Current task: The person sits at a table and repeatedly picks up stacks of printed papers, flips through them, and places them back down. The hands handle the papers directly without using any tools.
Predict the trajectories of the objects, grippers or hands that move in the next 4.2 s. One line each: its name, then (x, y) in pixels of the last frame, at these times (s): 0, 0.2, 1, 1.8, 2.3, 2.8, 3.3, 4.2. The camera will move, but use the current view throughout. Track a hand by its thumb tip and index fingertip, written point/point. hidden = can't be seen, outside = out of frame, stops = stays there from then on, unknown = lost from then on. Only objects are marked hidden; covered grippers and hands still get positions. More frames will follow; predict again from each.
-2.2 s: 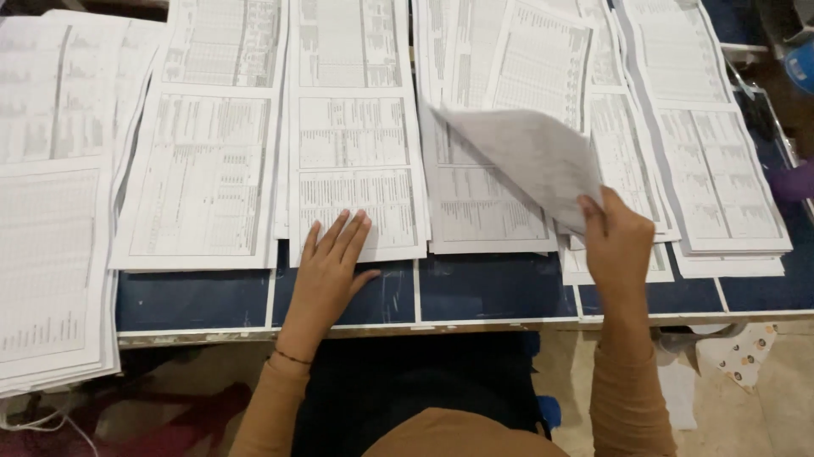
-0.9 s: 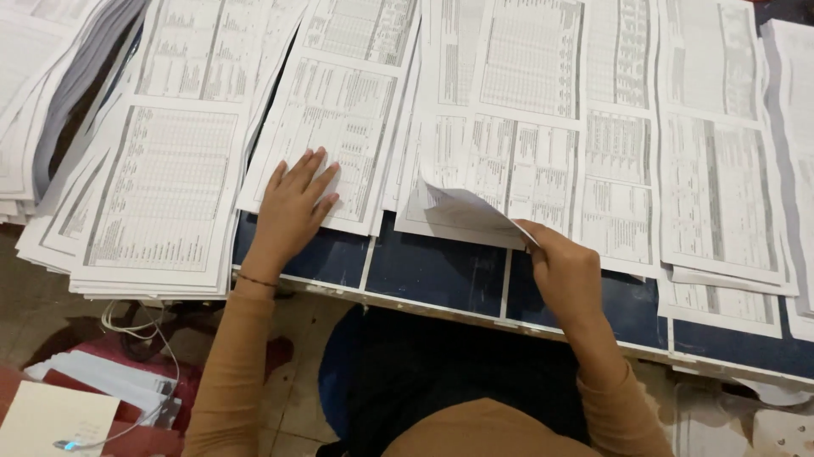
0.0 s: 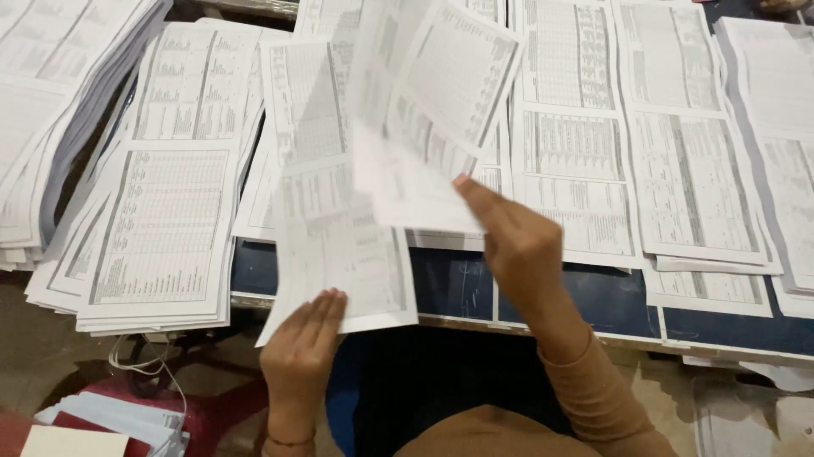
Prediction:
set of printed form sheets: (426, 121) (390, 161) (405, 230) (520, 266) (545, 203) (503, 244) (525, 265) (511, 238)
left hand: (337, 309)/(343, 296) (358, 317)/(365, 309) (420, 324)/(419, 322) (359, 241)/(343, 231) (325, 243)/(309, 239) unknown
right hand: (480, 198)/(462, 181) (423, 267)/(395, 250) (547, 307)/(540, 281) (702, 294)/(693, 278) (786, 308)/(813, 274) (722, 313)/(731, 304) (718, 301)/(723, 286) (734, 318)/(742, 298)

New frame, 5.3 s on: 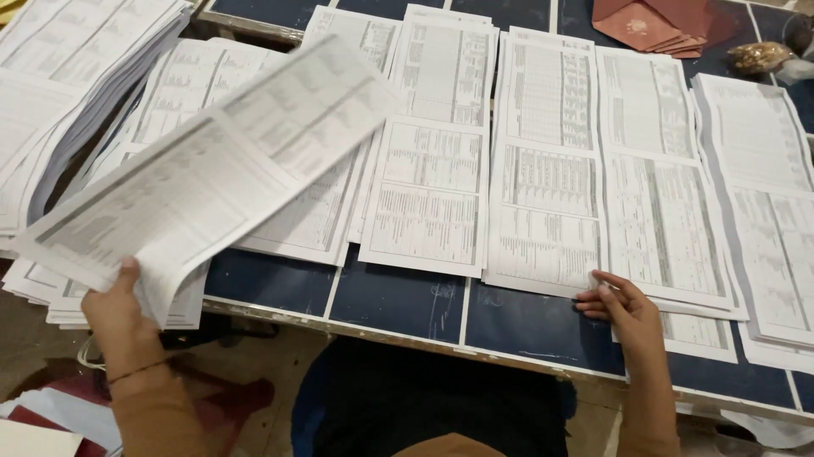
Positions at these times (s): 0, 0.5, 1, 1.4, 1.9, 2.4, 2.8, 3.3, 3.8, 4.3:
set of printed form sheets: (216, 171) (166, 159) (247, 163) stops
set of printed form sheets: (769, 197) (769, 197) (769, 197) (769, 197) (802, 214) (732, 196) (700, 208) (689, 196) (598, 173) (575, 174)
left hand: (136, 256)/(125, 260) (96, 254)/(82, 265) (214, 231)/(198, 212) (644, 296)/(674, 278) (670, 305)/(688, 283) (662, 310)/(671, 309) (666, 326)/(675, 317) (524, 295)/(536, 268) (536, 278)/(538, 280) (527, 286)/(529, 287)
right hand: (600, 287)/(593, 273) (602, 287)/(592, 277) (754, 327)/(771, 320) (799, 349)/(798, 313) outside (734, 309)/(723, 297) (699, 335)/(690, 323) (753, 259)/(748, 256) (602, 264)/(586, 250) (602, 278)/(588, 261)

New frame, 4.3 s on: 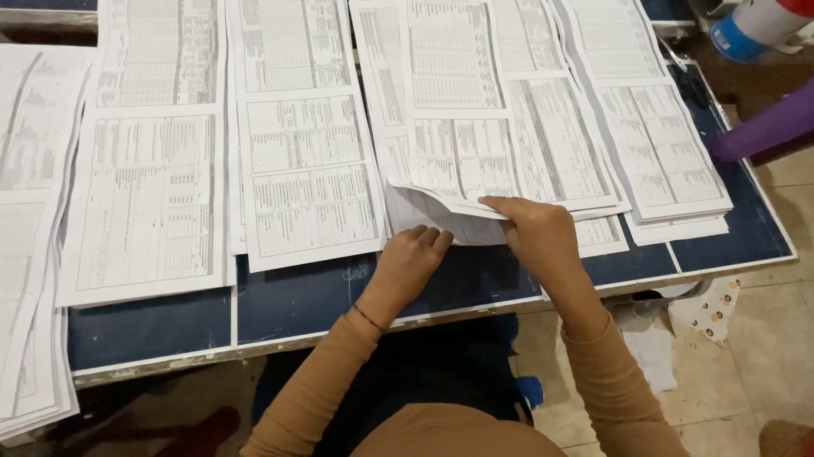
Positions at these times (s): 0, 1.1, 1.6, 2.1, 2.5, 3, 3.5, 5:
set of printed form sheets: (455, 114) (454, 122) (457, 121) (458, 121) (456, 121) (457, 118) (453, 114) (324, 126)
left hand: (439, 242)/(441, 242) (444, 269)/(440, 249) (440, 266)/(435, 251) (431, 274)/(435, 253) (434, 271)/(436, 253) (438, 251)/(432, 248) (406, 237)/(413, 206) (248, 269)/(245, 249)
right hand: (502, 214)/(486, 202) (496, 224)/(481, 215) (496, 228)/(482, 217) (499, 228)/(483, 216) (500, 230)/(484, 218) (496, 231)/(480, 219) (486, 224)/(473, 218) (371, 246)/(352, 236)

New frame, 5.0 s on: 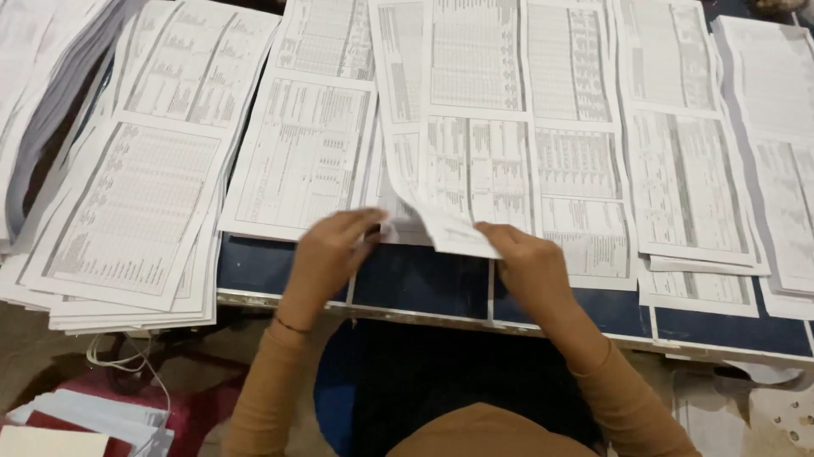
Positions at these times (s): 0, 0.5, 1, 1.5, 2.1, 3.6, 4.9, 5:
set of printed form sheets: (471, 121) (490, 114) (394, 127) (378, 175) (509, 284) (550, 245) (527, 302) (531, 305)
left hand: (384, 237)/(387, 218) (274, 243)/(286, 234) (382, 291)/(383, 287) (482, 373)/(475, 376) (288, 241)/(310, 260) (345, 276)/(315, 263) (373, 267)/(362, 252) (383, 267)/(369, 247)
right hand: (496, 243)/(481, 230) (569, 197)/(574, 194) (428, 219)/(414, 203) (480, 285)/(443, 269) (709, 334)/(716, 307) (723, 334)/(755, 314) (705, 312)/(691, 297) (695, 308)/(682, 293)

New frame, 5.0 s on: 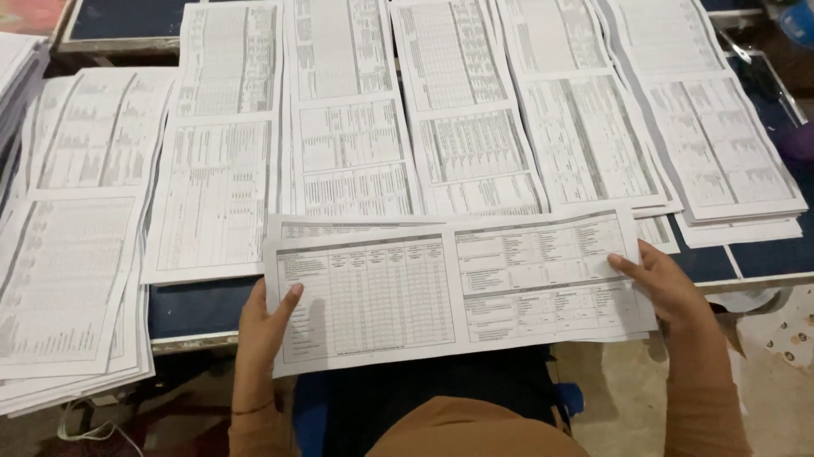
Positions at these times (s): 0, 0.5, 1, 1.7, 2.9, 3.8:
set of printed form sheets: (455, 289) (458, 218) (470, 255) (333, 233) hidden hidden
left hand: (300, 285)/(291, 268) (267, 307)/(215, 273) (285, 305)/(264, 282) (177, 298)/(186, 293) unknown
right hand: (609, 257)/(603, 246) (669, 266)/(695, 246) (636, 288)/(659, 261) (554, 210)/(547, 194) (648, 212)/(643, 196) (729, 218)/(723, 205)

